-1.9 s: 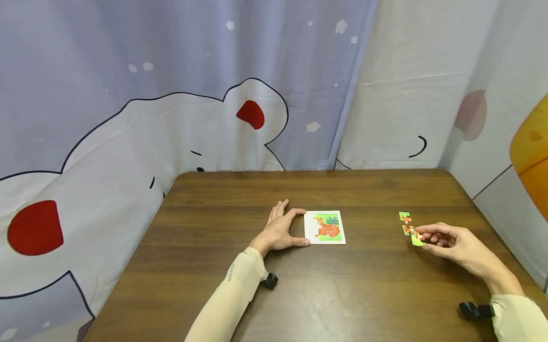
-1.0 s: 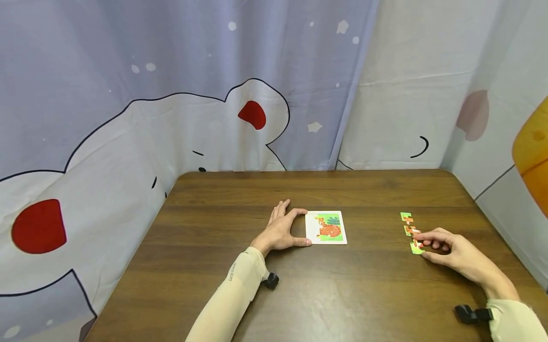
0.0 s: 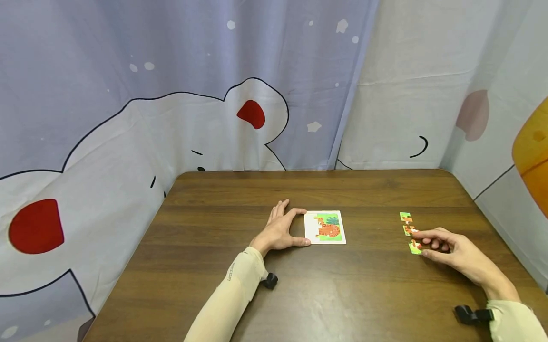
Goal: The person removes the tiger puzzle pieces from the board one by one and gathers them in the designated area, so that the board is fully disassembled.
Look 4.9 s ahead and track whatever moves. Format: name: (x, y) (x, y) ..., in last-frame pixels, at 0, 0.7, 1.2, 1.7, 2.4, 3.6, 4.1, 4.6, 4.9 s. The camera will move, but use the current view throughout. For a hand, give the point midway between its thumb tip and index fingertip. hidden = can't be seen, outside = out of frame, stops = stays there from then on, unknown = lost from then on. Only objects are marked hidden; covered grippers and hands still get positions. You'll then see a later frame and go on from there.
right hand: (412, 241) (418, 216) (380, 191) (346, 184) (325, 195) (318, 214) (315, 219) stops

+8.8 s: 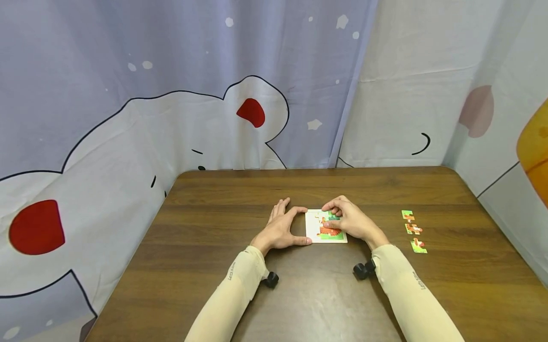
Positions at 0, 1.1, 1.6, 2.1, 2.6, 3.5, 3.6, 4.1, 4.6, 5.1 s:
mostly green edge puzzle piece: (325, 216) (324, 215) (324, 215) (323, 215) (324, 211) (376, 194) (381, 194) (386, 203) (385, 209) (385, 212)
right hand: (319, 217) (321, 215) (321, 215) (321, 215) (322, 212) (374, 194) (378, 195) (383, 204) (382, 210) (381, 212)

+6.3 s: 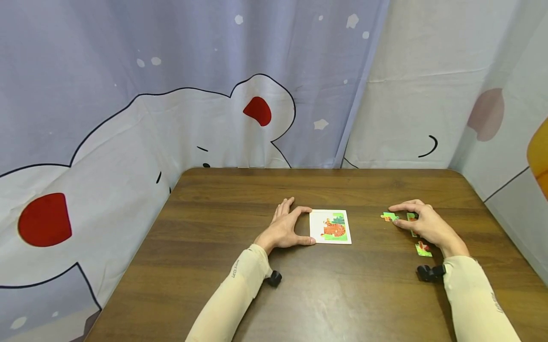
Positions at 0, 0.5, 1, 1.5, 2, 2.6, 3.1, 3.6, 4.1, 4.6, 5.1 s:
right hand: (385, 215) (389, 207) (390, 194) (372, 182) (343, 189) (332, 202) (328, 215) (326, 224) stops

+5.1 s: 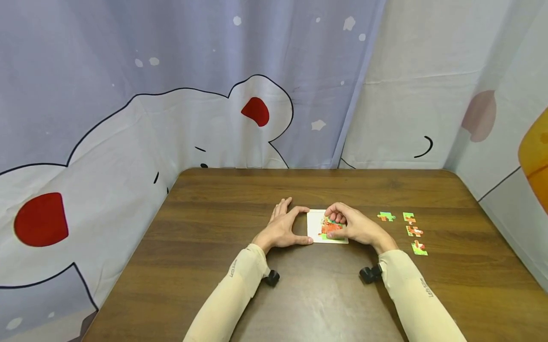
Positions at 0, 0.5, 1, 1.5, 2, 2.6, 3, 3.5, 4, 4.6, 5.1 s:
orange cross-shaped puzzle piece: (327, 225) (327, 225) (327, 226) (328, 223) (333, 212) (355, 198) (379, 196) (394, 206) (393, 225) (390, 231) (391, 231)
right hand: (323, 225) (324, 223) (324, 222) (324, 219) (330, 209) (352, 196) (375, 194) (389, 205) (388, 221) (387, 227) (385, 228)

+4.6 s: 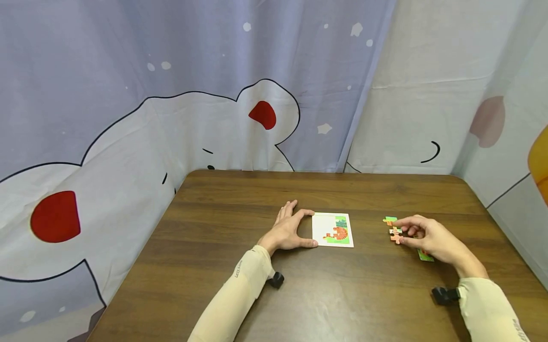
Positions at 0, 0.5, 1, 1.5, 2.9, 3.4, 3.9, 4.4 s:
right hand: (392, 231) (391, 232) (390, 232) (391, 229) (352, 210) (335, 220) (332, 226) (329, 231)

